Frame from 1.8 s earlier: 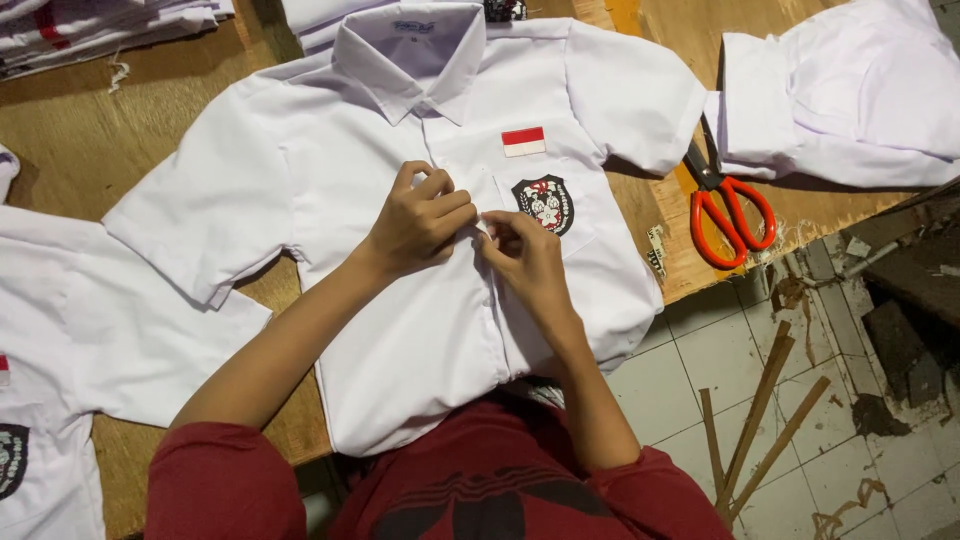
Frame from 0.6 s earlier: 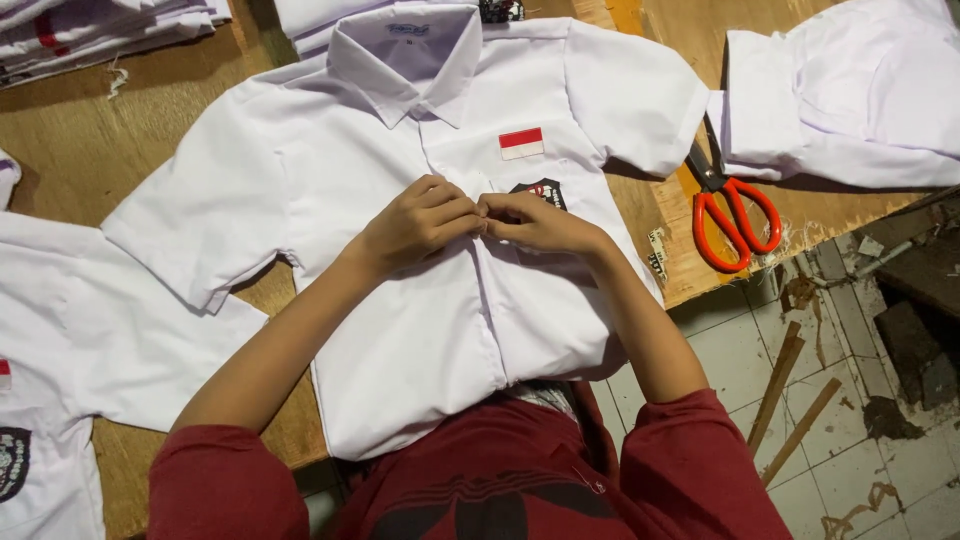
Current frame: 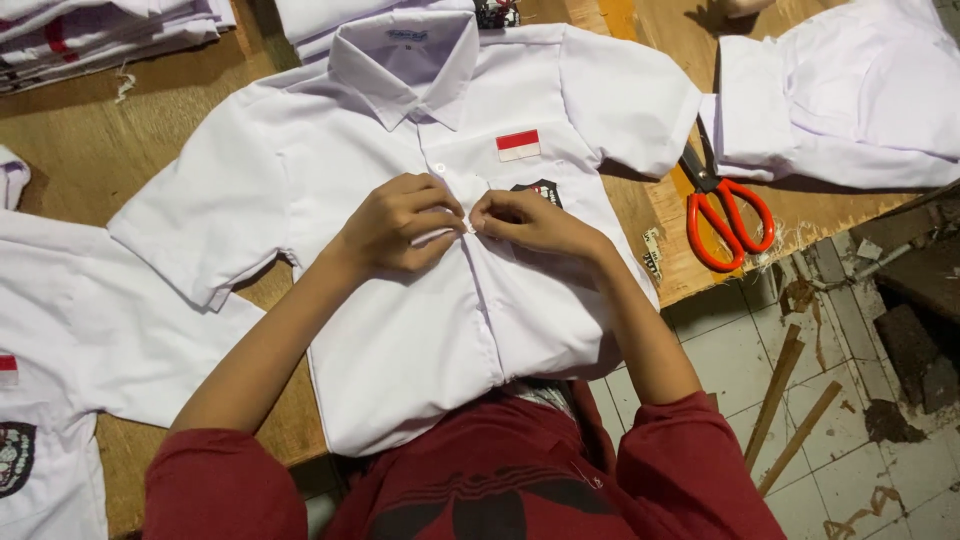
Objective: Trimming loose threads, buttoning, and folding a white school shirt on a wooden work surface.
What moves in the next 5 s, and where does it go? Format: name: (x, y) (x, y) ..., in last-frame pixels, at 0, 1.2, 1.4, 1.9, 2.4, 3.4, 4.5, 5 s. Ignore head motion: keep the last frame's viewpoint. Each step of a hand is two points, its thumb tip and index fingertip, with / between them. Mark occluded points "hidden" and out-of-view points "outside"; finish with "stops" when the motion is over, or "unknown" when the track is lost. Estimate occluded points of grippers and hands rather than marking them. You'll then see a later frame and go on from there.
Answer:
white short-sleeved school shirt: (450, 255) (455, 249) (458, 253) (446, 220) (446, 218) (451, 218) (446, 236) (446, 242)
left hand: (465, 230)/(455, 232) (334, 254)/(301, 275) (310, 217)/(310, 227) (306, 151)/(236, 100) (438, 202)/(447, 189) (470, 388)/(465, 383) (451, 237)/(455, 225) (469, 235)/(460, 224)
right hand: (476, 225)/(473, 227) (571, 183)/(599, 192) (590, 147)/(601, 152) (560, 74)/(589, 73) (467, 286)/(468, 231) (510, 321)/(519, 320) (456, 245)/(476, 226) (464, 234)/(478, 230)

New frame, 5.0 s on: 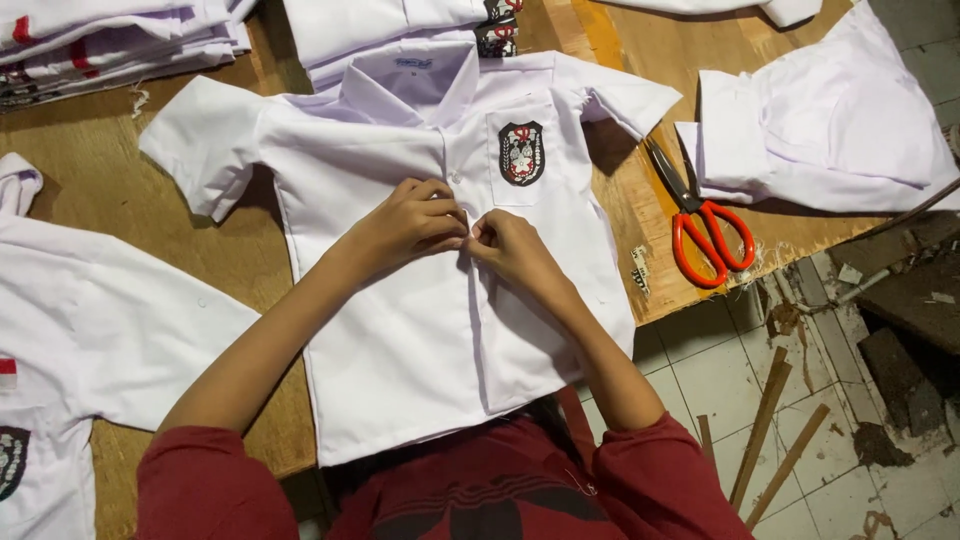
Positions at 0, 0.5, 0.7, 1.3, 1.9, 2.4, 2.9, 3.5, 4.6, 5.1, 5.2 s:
white short-sleeved school shirt: (447, 252) (449, 249) (449, 250) (451, 250) (451, 249) (451, 250) (452, 248) (452, 252) (445, 232) stops
left hand: (469, 245)/(461, 235) (467, 237)/(452, 227) (467, 232)/(452, 222) (466, 226)/(452, 224) (472, 229)/(467, 214) (462, 225)/(453, 224) (462, 228)/(454, 231) (463, 230)/(458, 232) (455, 219)/(436, 244) (453, 219)/(430, 239) (455, 216)/(434, 236)
right hand: (464, 244)/(477, 242) (468, 236)/(471, 235) (471, 235)/(472, 232) (462, 241)/(473, 234) (468, 243)/(476, 233) (468, 237)/(471, 231) (471, 235)/(468, 226) (480, 243)/(486, 247) (470, 231)/(469, 234) (466, 225)/(462, 226) (466, 223)/(462, 225)

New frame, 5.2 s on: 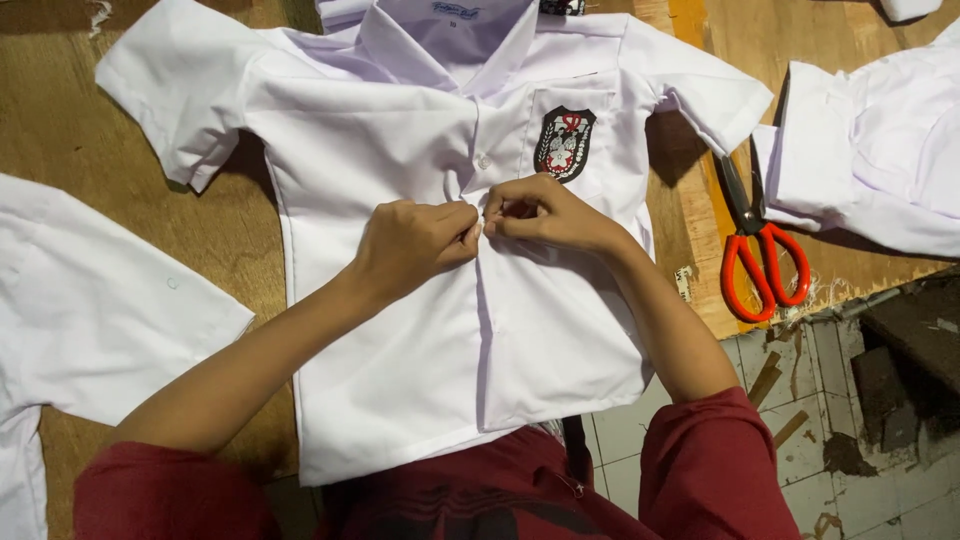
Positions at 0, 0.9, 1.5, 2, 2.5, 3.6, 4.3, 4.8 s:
white short-sleeved school shirt: (462, 233) (461, 231) (460, 233) (462, 235) (464, 236) (469, 252) (462, 194) (469, 208)
left hand: (480, 218)/(451, 238) (478, 234)/(456, 248) (477, 217)/(456, 243) (485, 225)/(458, 240) (480, 227)/(458, 235) (304, 148)/(256, 201) (235, 16)/(225, 49) (385, 179)/(360, 119)
right hand: (491, 227)/(486, 227) (492, 231)/(494, 237) (489, 234)/(494, 238) (486, 234)/(492, 238) (487, 231)/(496, 238) (612, 140)/(648, 151) (632, 26)/(641, 40) (578, 163)/(590, 119)

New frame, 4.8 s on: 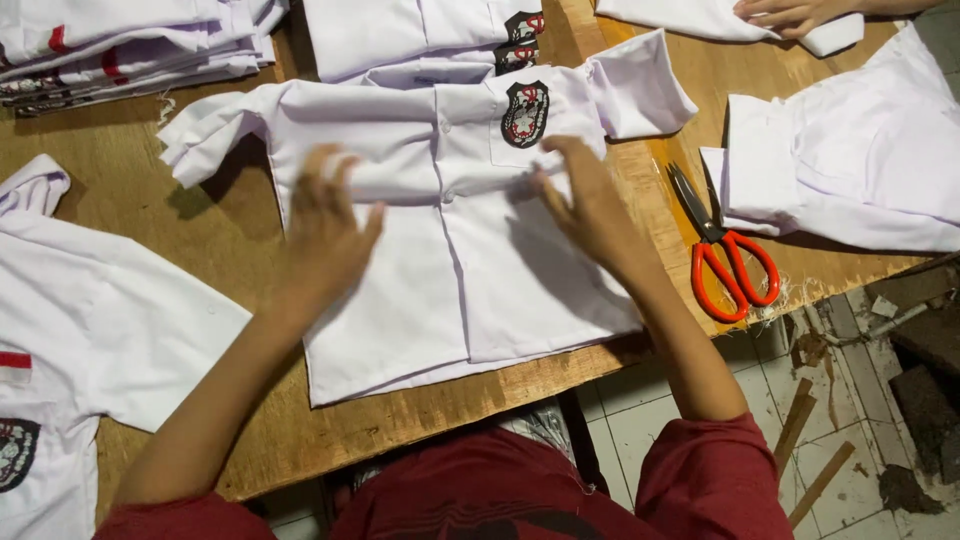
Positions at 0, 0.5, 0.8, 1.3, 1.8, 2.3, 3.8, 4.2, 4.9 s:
left hand: (379, 207)/(354, 159) (455, 226)/(474, 194) (454, 225)/(472, 197) (455, 264)/(448, 239) (443, 383)/(427, 364) (446, 408)/(438, 388) (466, 285)/(452, 278) (463, 281)/(448, 276) (465, 284)/(465, 279)
right hand: (535, 183)/(539, 147) (503, 387)/(487, 335) (581, 308)/(571, 269) (589, 291)/(584, 278) (495, 368)/(489, 348) (493, 320)/(491, 311) (472, 293)/(473, 288) (459, 302)/(474, 290) (467, 298)/(476, 291)

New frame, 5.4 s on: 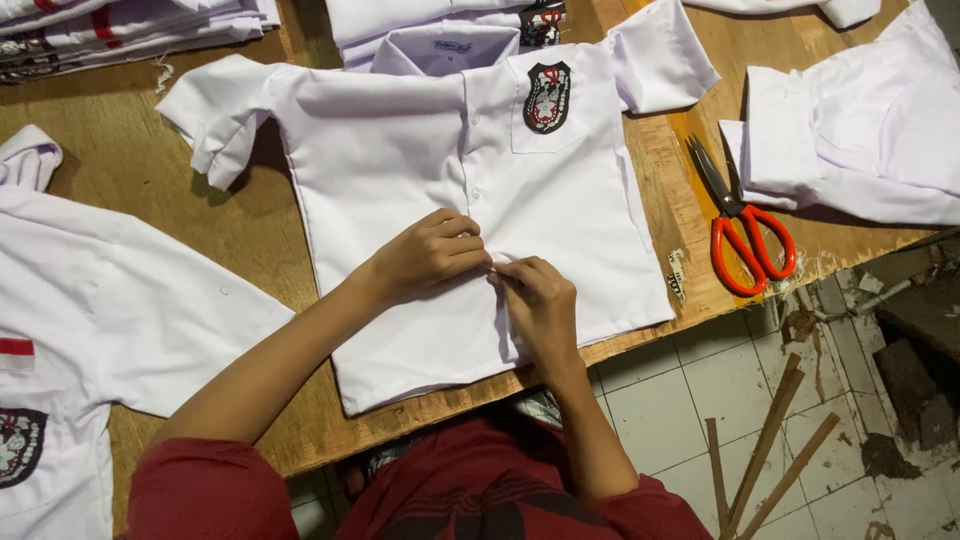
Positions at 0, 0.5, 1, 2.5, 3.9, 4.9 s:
white short-sleeved school shirt: (468, 214) (467, 212) (468, 215) (466, 217) (471, 217) (475, 258)
left hand: (492, 267)/(482, 264) (494, 261)/(483, 256) (494, 258)/(479, 260) (493, 254)/(491, 255) (424, 395)/(406, 366) (347, 163)/(349, 124)
right hand: (488, 277)/(493, 276) (495, 268)/(493, 269) (497, 263)/(495, 264) (506, 261)/(505, 265) (697, 264)/(731, 246) (621, 146)/(622, 133)

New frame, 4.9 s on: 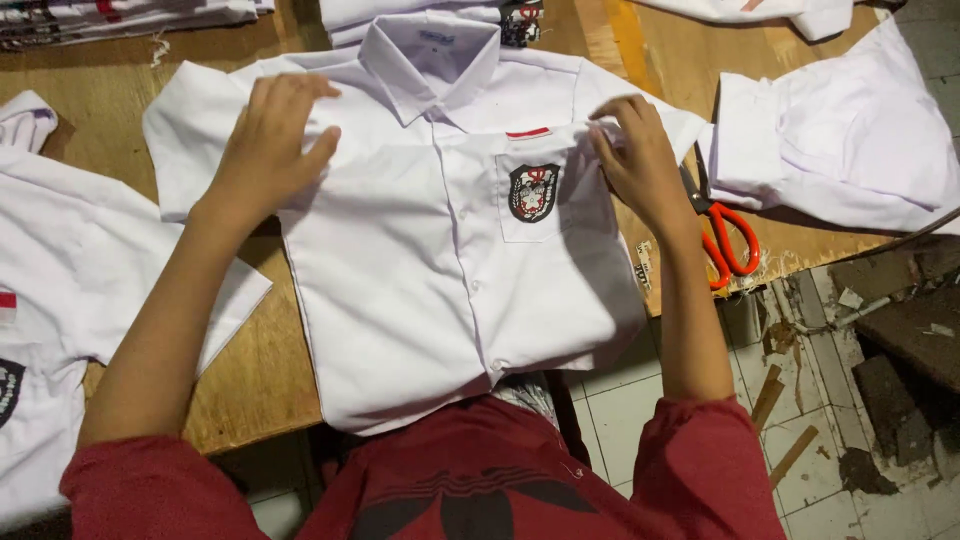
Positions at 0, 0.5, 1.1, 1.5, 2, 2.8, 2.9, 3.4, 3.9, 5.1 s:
white short-sleeved school shirt: (450, 233) (454, 228) (473, 242) (492, 263) (445, 272) (482, 134) (485, 107) (440, 245) (445, 266) (430, 222)
left hand: (331, 134)/(334, 97) (316, 66)/(298, 79) (367, 202)/(379, 158) (557, 203)/(549, 96) (350, 188)/(304, 178) (275, 142)/(289, 142) (246, 143)/(244, 102) (221, 390)/(272, 371) (238, 426)/(255, 391) (221, 175)/(218, 129)
right hand: (591, 132)/(593, 120) (554, 68)/(570, 79) (599, 113)/(599, 102) (512, 158)/(548, 152) (552, 302)/(564, 257) (702, 8)/(664, 9) outside/(705, 19) (587, 311)/(566, 295) (627, 332)/(612, 312) (619, 118)/(623, 112)

